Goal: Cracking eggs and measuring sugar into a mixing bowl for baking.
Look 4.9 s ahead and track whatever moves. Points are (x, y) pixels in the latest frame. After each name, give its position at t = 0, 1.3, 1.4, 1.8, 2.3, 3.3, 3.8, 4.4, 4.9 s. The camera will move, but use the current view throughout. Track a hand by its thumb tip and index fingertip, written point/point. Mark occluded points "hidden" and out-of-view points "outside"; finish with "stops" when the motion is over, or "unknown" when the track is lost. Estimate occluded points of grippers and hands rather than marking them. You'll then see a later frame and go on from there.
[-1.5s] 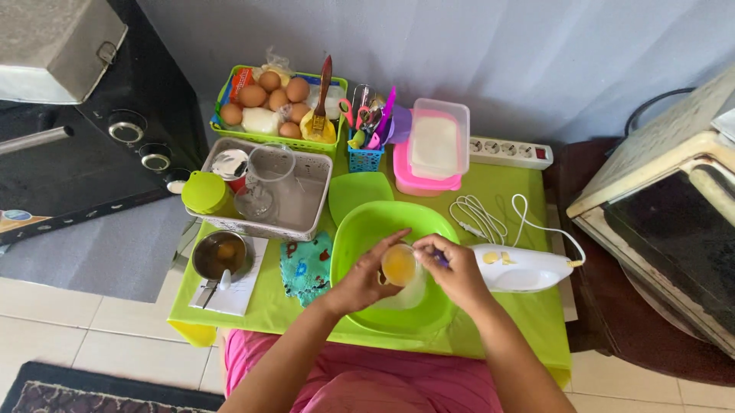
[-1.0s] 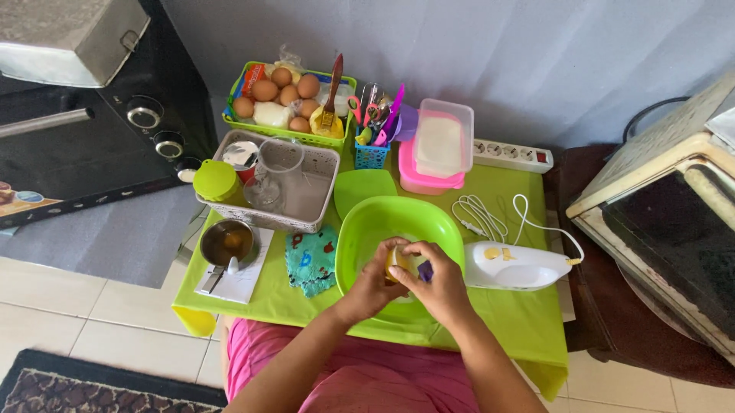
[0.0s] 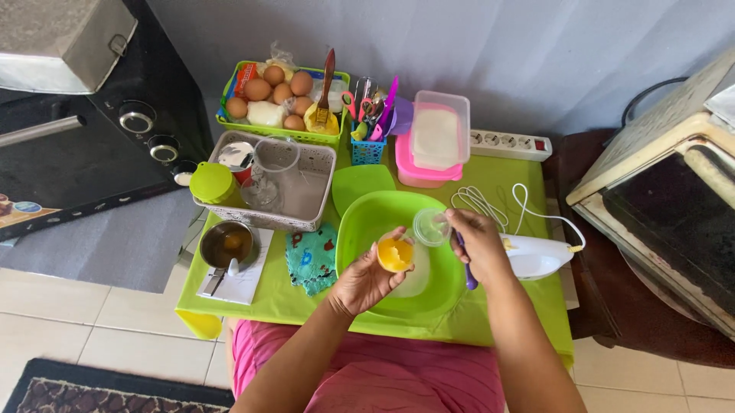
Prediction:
small clear cup of yellow paste with hinged lid: (395, 254) (388, 242) (392, 245) (395, 249) (398, 259) (395, 257) (346, 237) (313, 226) (305, 217)
purple measuring spoon: (465, 262) (428, 264) (430, 266) (449, 266) (433, 262) (450, 257) (457, 246) (431, 129) (433, 126)
left hand: (373, 243)/(400, 228) (367, 238)/(386, 226) (373, 240)/(392, 227) (379, 246)/(394, 229) (387, 248)/(403, 237) (381, 245)/(402, 239) (327, 235)/(348, 221) (294, 226)/(315, 210) (285, 218)/(305, 202)
right hand: (451, 213)/(443, 216) (445, 282)/(435, 262) (448, 281)/(435, 267) (453, 286)/(453, 258) (441, 280)/(438, 260) (458, 271)/(450, 260) (465, 262)/(460, 249) (433, 140)/(436, 134) (439, 127)/(448, 122)

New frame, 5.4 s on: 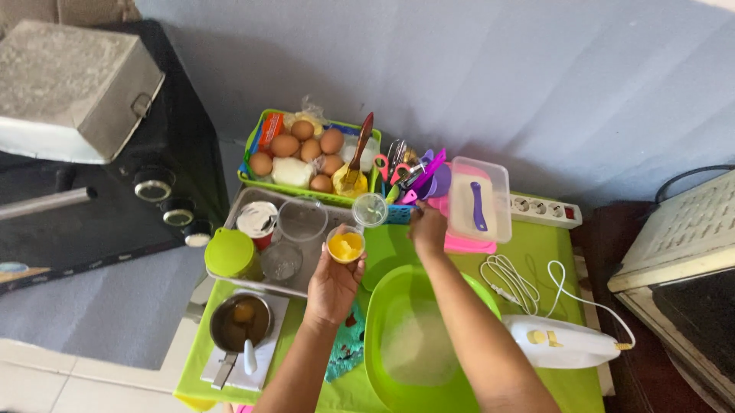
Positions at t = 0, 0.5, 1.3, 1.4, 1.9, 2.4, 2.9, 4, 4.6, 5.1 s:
small clear cup of yellow paste with hinged lid: (345, 244) (343, 244) (336, 246) (336, 246) (370, 269) (427, 316) (434, 332) (432, 341) (419, 338) (383, 326)
yellow measuring spoon: hidden hidden (409, 185) (411, 183) (445, 244) (461, 326) (465, 346) (462, 351) (477, 357) (498, 351)
left hand: (320, 246)/(342, 227) (319, 245)/(339, 227) (312, 248)/(332, 227) (313, 248)/(332, 228) (346, 269)/(362, 248) (407, 305)/(423, 288) (414, 313)/(433, 307) (430, 324)/(432, 314) (401, 345)/(414, 306) (388, 346)/(379, 306)
right hand: (414, 213)/(414, 204) (412, 204)/(414, 203) (422, 178)/(420, 173) (428, 175)/(426, 170) (480, 245)/(484, 233) (490, 348)/(491, 333) (494, 375)/(494, 356) (498, 368)/(487, 353) (504, 382)/(499, 367) (517, 378)/(513, 354)

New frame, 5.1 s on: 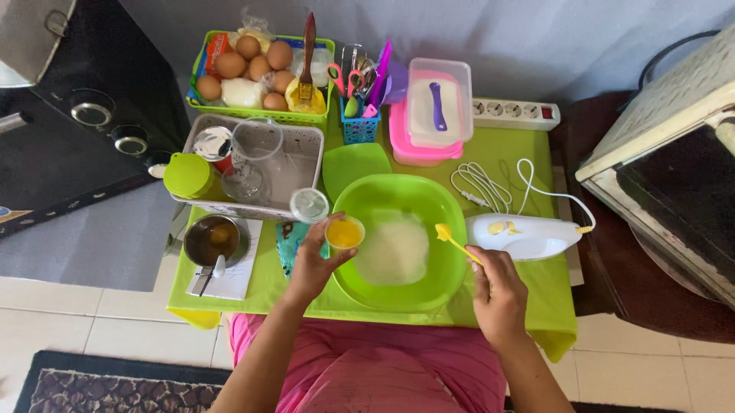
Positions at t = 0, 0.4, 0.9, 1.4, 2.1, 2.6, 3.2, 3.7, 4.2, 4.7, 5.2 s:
small clear cup of yellow paste with hinged lid: (343, 233) (330, 242) (311, 245) stops
yellow measuring spoon: (458, 244) (459, 258) (432, 250) (405, 250) (402, 238) (404, 240) (404, 247) (397, 245) (409, 250) (401, 245) (403, 255)
left hand: (355, 253)/(342, 217) (340, 258)/(323, 226) (325, 258)/(298, 239) (367, 266)/(366, 249) (398, 243)/(399, 251) (395, 246)/(400, 248) (400, 251)/(405, 255) (390, 251)/(396, 260) (398, 254)/(388, 268) (394, 252)/(389, 259) (396, 259)/(397, 266)
right hand: (478, 268)/(471, 244) (469, 278)/(470, 263) (437, 261)/(439, 256) (406, 260)/(409, 253) (456, 256)/(429, 235) (443, 266)/(413, 241) (442, 272)/(416, 243) (430, 258)/(425, 224) (432, 253)/(414, 234) (444, 264)/(434, 233) (438, 272)/(412, 250)

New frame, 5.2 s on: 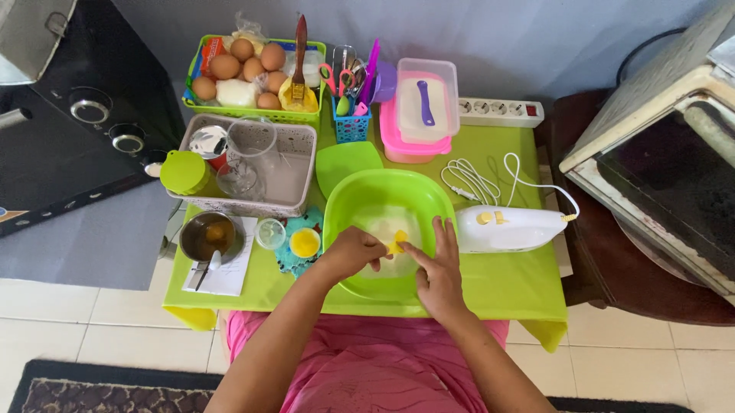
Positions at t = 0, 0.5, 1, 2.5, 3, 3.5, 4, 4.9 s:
small clear cup of yellow paste with hinged lid: (304, 242) (304, 242) (304, 242) (329, 230) (389, 234) (389, 233) (383, 231) (341, 228)
yellow measuring spoon: (390, 248) (373, 234) (398, 235) (424, 231) (420, 249) (411, 248) (406, 254) (424, 243)
left hand: (384, 252)/(385, 260) (369, 235)/(374, 245) (387, 240)/(388, 248) (350, 245)/(317, 215) (399, 253)/(392, 210) (398, 254)/(393, 212) (393, 252)/(380, 212) (361, 240)/(336, 217)
right hand: (425, 265)/(400, 243) (423, 242)/(416, 231) (403, 251)/(405, 251) (438, 240)/(434, 233) (437, 263)/(432, 246) (426, 259)/(418, 244) (423, 258)/(410, 248) (431, 251)/(429, 244)

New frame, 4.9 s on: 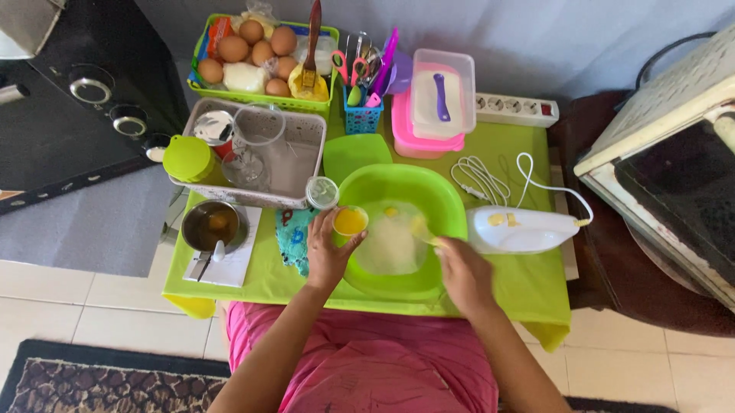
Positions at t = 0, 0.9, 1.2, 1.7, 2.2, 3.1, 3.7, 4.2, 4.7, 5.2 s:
small clear cup of yellow paste with hinged lid: (349, 221) (341, 223) (331, 222) (300, 230) (305, 238) stops
yellow measuring spoon: (433, 240) (448, 212) (441, 221) (432, 226) (427, 221) (395, 219) (401, 232) (399, 241) (398, 231) (397, 240)
left hand: (368, 234)/(343, 209) (362, 236)/(332, 212) (350, 234)/(306, 202) (319, 240)/(285, 222) (314, 247)/(300, 226) (392, 231)/(387, 231) (394, 236)/(393, 239) (390, 245)/(394, 249) (388, 233)/(379, 247) (384, 235)/(378, 250)
right hand: (440, 249)/(438, 241) (461, 222)/(457, 212) (454, 230)/(447, 224) (443, 233)/(436, 229) (435, 235)/(435, 224) (440, 250)/(426, 225) (440, 257)/(414, 225) (431, 249)/(423, 214) (427, 252)/(414, 229) (429, 251)/(405, 233)

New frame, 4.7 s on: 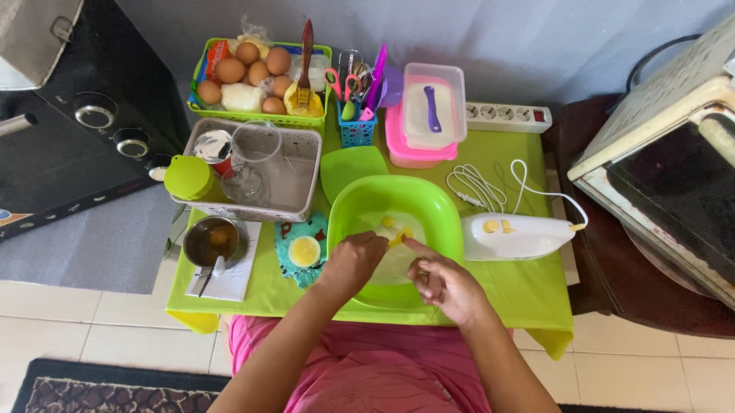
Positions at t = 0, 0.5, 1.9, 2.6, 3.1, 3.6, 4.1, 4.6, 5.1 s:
small clear cup of yellow paste with hinged lid: (304, 251) (304, 251) (304, 251) (304, 251) (311, 252) (380, 224) (374, 217) (355, 175) (320, 75)
yellow measuring spoon: (394, 242) (393, 251) (373, 235) (412, 232) (415, 227) (420, 213) (402, 203) (375, 158) (341, 59)
left hand: (384, 244)/(376, 258) (380, 246)/(374, 261) (369, 249)/(368, 243) (361, 238)/(347, 219) (320, 265)/(303, 233) (383, 247)/(381, 199) (370, 216)/(358, 191) (342, 180)/(305, 163) (313, 247)/(311, 236)
right hand: (422, 262)/(410, 239) (426, 261)/(401, 243) (429, 255)/(417, 228) (405, 257)/(404, 231) (400, 240)/(404, 241) (399, 225)/(399, 223) (380, 220)/(388, 223) (361, 177)/(372, 181) (331, 78)/(338, 81)

